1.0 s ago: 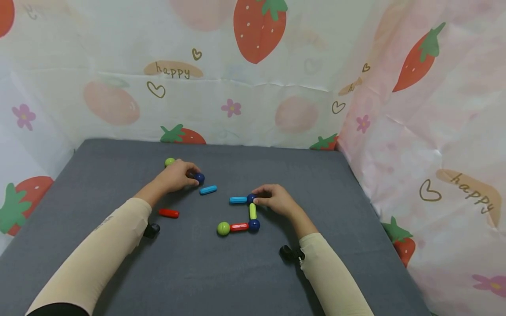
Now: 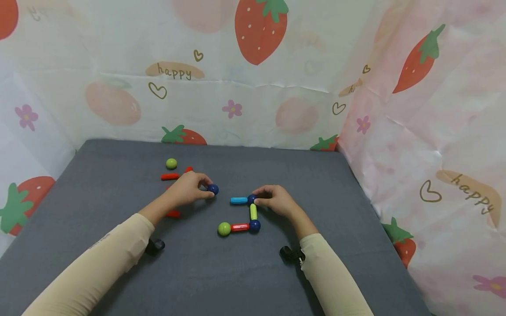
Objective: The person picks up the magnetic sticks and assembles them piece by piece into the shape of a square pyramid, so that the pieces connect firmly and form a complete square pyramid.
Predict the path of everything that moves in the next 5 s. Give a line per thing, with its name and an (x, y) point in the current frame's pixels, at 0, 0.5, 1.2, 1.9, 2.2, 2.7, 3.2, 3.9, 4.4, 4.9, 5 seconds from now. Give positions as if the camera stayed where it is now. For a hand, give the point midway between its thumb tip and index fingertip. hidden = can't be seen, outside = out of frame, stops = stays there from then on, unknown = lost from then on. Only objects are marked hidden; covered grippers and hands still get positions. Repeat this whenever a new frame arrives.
dark blue magnetic ball: (213, 190) (224, 201) stops
red magnetic stick: (173, 214) (173, 214) (173, 214) (173, 214) (173, 214) (173, 214) (170, 213) (171, 212) (179, 204) (191, 204) (194, 203)
left hand: (213, 189) (222, 198) (224, 199) (210, 191) (202, 191) (183, 199) (177, 208) (178, 211) (183, 205) (194, 201) (197, 201)

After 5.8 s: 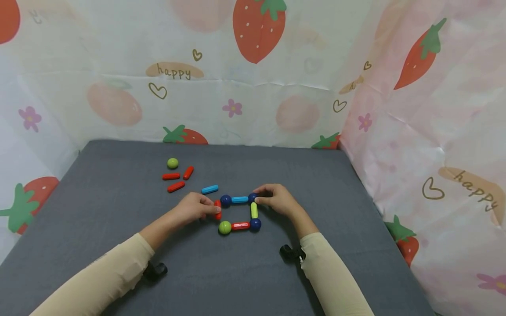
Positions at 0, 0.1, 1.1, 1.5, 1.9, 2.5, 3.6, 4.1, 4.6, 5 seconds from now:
left hand: (219, 208) (220, 209) (225, 210) (225, 210) (225, 209) (215, 194) (215, 187) stops

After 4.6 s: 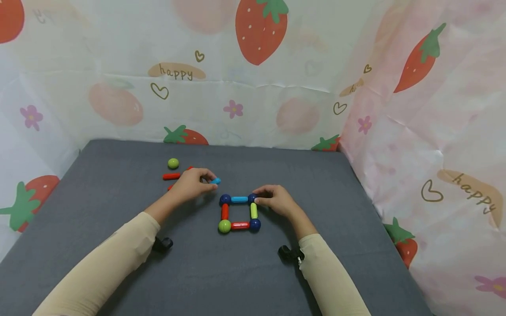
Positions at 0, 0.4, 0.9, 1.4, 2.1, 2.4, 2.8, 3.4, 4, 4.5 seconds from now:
light blue magnetic stick: (214, 182) (214, 184) (221, 198) (225, 215) stops
left hand: (217, 183) (216, 185) (222, 198) (226, 214) (227, 215) (227, 214) (221, 201) (225, 196) (223, 197) (220, 197)
right hand: (251, 194) (251, 194) (251, 194) (251, 194) (251, 194) (251, 194) (250, 194) (248, 191) (252, 193) (252, 207)

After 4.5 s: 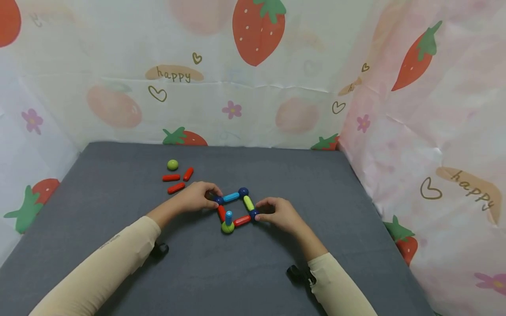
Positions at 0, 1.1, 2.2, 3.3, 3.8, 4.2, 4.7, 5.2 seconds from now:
dark blue magnetic ball: (219, 201) (221, 212) (222, 217) stops
red magnetic stick: (222, 213) (233, 218) stops
light blue magnetic stick: (229, 218) (248, 214) (253, 212) stops
red magnetic stick: (176, 188) (176, 188) (176, 188) (179, 187) (180, 187) (188, 184) (207, 191) (220, 202)
left hand: (221, 198) (220, 208) (214, 203) (185, 185) (184, 186) (193, 184) (210, 191) (221, 199)
right hand: (252, 208) (252, 194) stops

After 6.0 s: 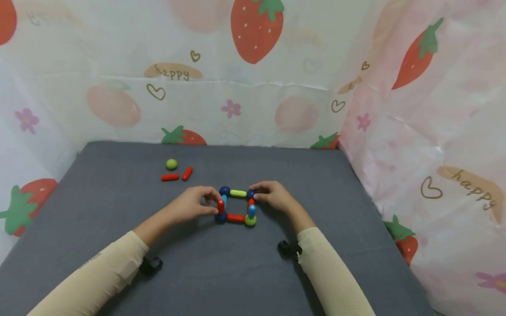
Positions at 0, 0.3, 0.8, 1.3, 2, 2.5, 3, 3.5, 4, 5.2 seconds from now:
dark blue magnetic ball: (221, 218) (221, 218) (220, 219) (220, 220) (221, 224) (222, 225) (229, 225) (241, 222) (245, 221) (246, 221)
red magnetic stick: (236, 218) (236, 218) (236, 219) (235, 219) (236, 218) (236, 218) (239, 212) (245, 204) stops
light blue magnetic stick: (251, 212) (251, 212) (252, 211) (252, 210) (251, 205) (250, 203) (250, 195) (248, 188) stops
red magnetic stick: (221, 207) (222, 207) (221, 208) (220, 210) (221, 214) (222, 215) (229, 215) (242, 213) (245, 212) (246, 212)
left hand: (220, 203) (216, 194) (221, 188) (221, 190) (214, 194) (213, 196) (209, 202) (212, 210) (215, 214) (189, 188)
right hand: (249, 190) (249, 190) (246, 189) (244, 189) (251, 200) (246, 207) (245, 199) (245, 192) stops

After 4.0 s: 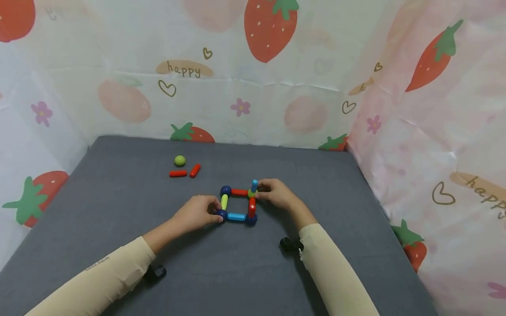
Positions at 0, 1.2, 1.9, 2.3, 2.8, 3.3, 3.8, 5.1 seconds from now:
red magnetic stick: (178, 174) hidden (178, 173) (178, 174) (178, 177) (183, 178) (194, 181) (222, 208)
left hand: (222, 212) (197, 185) (182, 172) (180, 174) (179, 177) (186, 179) (195, 182) (222, 206)

